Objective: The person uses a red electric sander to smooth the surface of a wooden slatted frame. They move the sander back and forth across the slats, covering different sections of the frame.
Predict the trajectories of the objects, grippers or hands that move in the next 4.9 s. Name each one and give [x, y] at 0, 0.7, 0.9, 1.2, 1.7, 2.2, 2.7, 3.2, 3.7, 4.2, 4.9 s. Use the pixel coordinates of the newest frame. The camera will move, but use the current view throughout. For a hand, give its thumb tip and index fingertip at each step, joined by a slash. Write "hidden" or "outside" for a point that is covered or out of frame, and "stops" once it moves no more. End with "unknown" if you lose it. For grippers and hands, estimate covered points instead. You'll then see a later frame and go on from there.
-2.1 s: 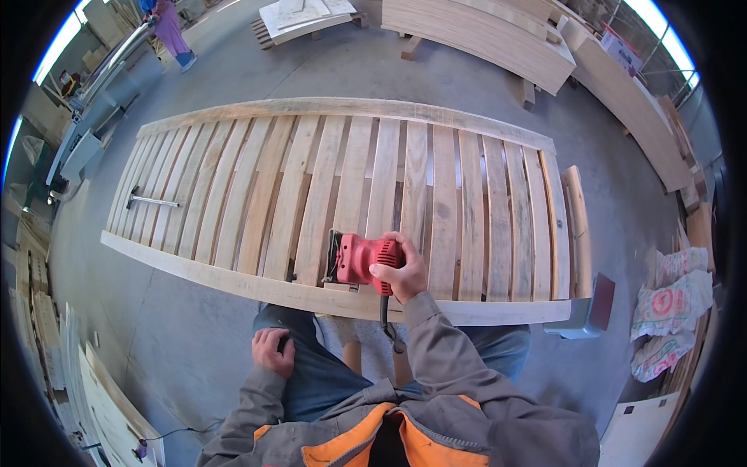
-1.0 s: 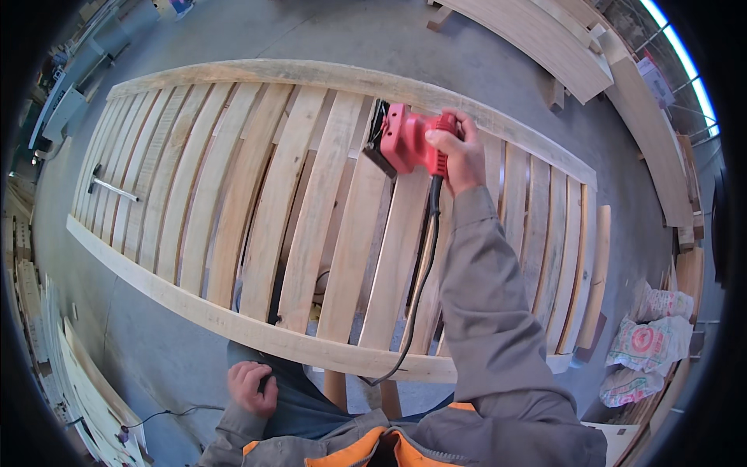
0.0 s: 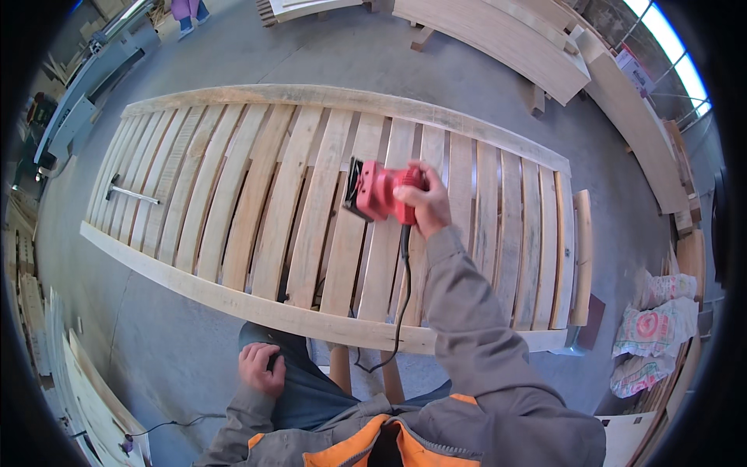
red electric sander: [382, 193] [373, 264] [387, 256] [381, 245] [368, 217] [377, 210] [383, 182] [394, 132] [357, 167] [348, 177] [361, 122]
left hand: [279, 360]/[276, 351] [282, 362]/[277, 352] [282, 362]/[277, 353] [281, 366]/[274, 355] [362, 266]/[346, 202] [386, 241]/[378, 192] [383, 181]/[385, 145] [394, 122]/[392, 92] [345, 167]/[338, 136] [332, 177]/[332, 145] [349, 112]/[350, 96]
right hand: [399, 191]/[407, 165] [387, 268]/[405, 228] [389, 255]/[408, 213] [380, 234]/[397, 200] [361, 203]/[386, 173] [387, 220]/[392, 200] [517, 344]/[524, 336] [514, 357]/[523, 348] [517, 356]/[524, 347] stops

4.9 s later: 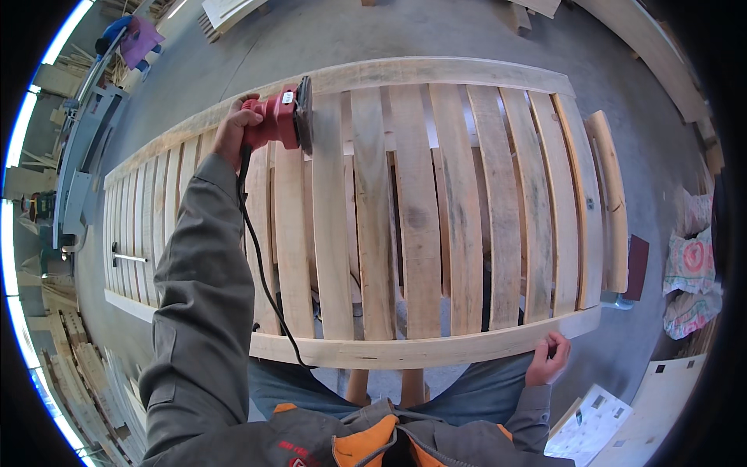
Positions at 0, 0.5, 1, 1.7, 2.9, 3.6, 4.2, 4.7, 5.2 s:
red electric sander: [279, 119] [282, 111] [287, 157] [305, 283] [375, 191] [417, 286] [426, 291] [420, 297] [414, 304]
left hand: [256, 117]/[261, 96] [262, 106]/[264, 87] [264, 159]/[263, 129] [285, 294]/[274, 250] [380, 171]/[368, 148] [427, 269]/[412, 241] [429, 285]/[423, 254] [411, 292]/[413, 255] [339, 382]/[339, 368]
right hand: [545, 342]/[550, 336] [545, 341]/[550, 335] [544, 335]/[549, 330] [540, 328]/[546, 321] [540, 336]/[547, 331] [540, 338]/[550, 330] [408, 350]/[436, 303] [408, 291]/[436, 252] [409, 292]/[430, 261]

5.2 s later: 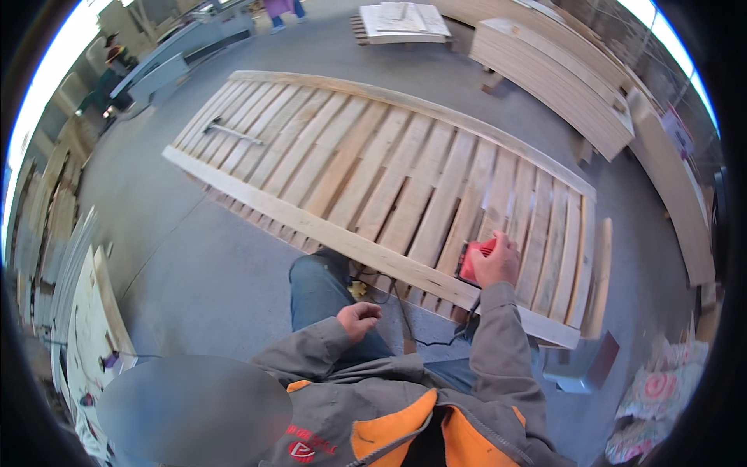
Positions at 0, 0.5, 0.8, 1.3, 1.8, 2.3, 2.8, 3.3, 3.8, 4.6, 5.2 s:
red electric sander: [476, 260] [491, 269] [478, 262] [477, 262] [477, 262] [484, 247] [493, 235] [498, 217] [504, 191] [509, 168] [511, 173]
left hand: [375, 318]/[381, 307] [380, 314]/[384, 303] [377, 304]/[382, 295] [360, 287]/[363, 276] [323, 266]/[321, 254] [319, 265]/[318, 254] [317, 267]/[317, 257] stops
right hand: [478, 249]/[497, 235] [495, 256]/[508, 243] [485, 250]/[496, 243] [482, 259]/[498, 237] [483, 260]/[500, 235] [489, 241]/[505, 218] [500, 227]/[514, 206] [504, 209]/[517, 190] [508, 181]/[519, 165] [511, 155]/[523, 144] [514, 161]/[523, 151]

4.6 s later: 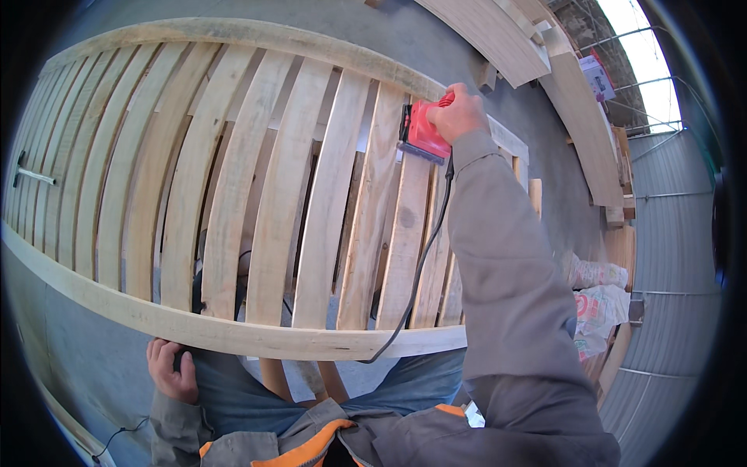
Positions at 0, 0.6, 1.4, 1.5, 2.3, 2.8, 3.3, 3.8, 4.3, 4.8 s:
red electric sander: [425, 128] [428, 135] [430, 118] [430, 124] [408, 236] [396, 279] [410, 235] [420, 188] [431, 154] [425, 126]
left hand: [185, 358]/[180, 350] [181, 359]/[176, 349] [180, 360]/[176, 350] [181, 358]/[177, 348] [181, 344]/[176, 337] [181, 340]/[177, 333] [179, 346]/[175, 338] [181, 349]/[177, 343] [183, 354]/[180, 347] [181, 357]/[178, 350]
right hand: [433, 111]/[451, 93] [435, 121]/[449, 104] [437, 103]/[450, 86] [436, 108]/[450, 93] [421, 231]/[440, 198] [406, 278]/[440, 235] [418, 231]/[450, 192] [431, 179]/[459, 144] [438, 137]/[463, 110] [435, 108]/[456, 85]

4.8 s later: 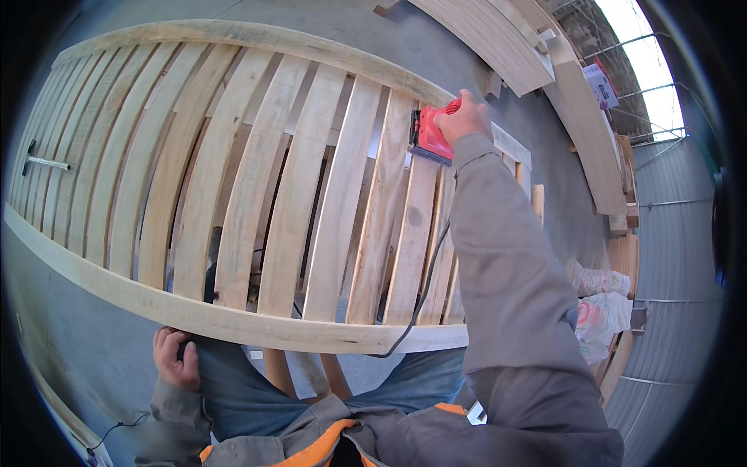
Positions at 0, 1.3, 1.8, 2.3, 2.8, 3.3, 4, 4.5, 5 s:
red electric sander: [433, 132] [422, 243] [414, 291] [419, 248] [438, 208] [435, 167] [433, 135] [438, 122] [440, 181]
right hand: [443, 115]/[462, 93] [431, 240]/[457, 201] [424, 290]/[447, 257] [430, 241]/[453, 211] [446, 195]/[470, 171] [444, 150]/[466, 128] [440, 113]/[461, 97] [442, 104]/[464, 86] [447, 166]/[469, 145]

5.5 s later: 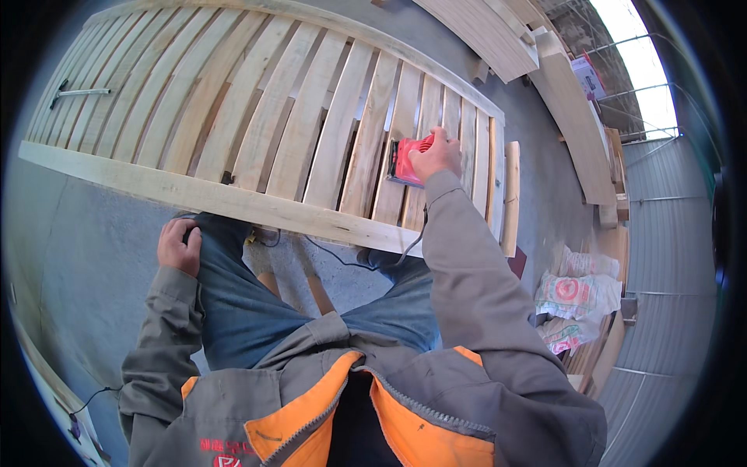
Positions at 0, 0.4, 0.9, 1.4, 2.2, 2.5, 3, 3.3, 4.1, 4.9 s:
red electric sander: [410, 160] [400, 185] [395, 187] [398, 171] [397, 166] [387, 194] [400, 165] [393, 198] [401, 186] [410, 156]
right hand: [415, 152]/[434, 131] [408, 179]/[425, 157] [406, 178]/[422, 161] [407, 161]/[423, 143] [405, 157]/[421, 139] [398, 187]/[411, 169] [409, 154]/[420, 141] [402, 193]/[419, 172] [408, 179]/[425, 159] [417, 144]/[431, 129]

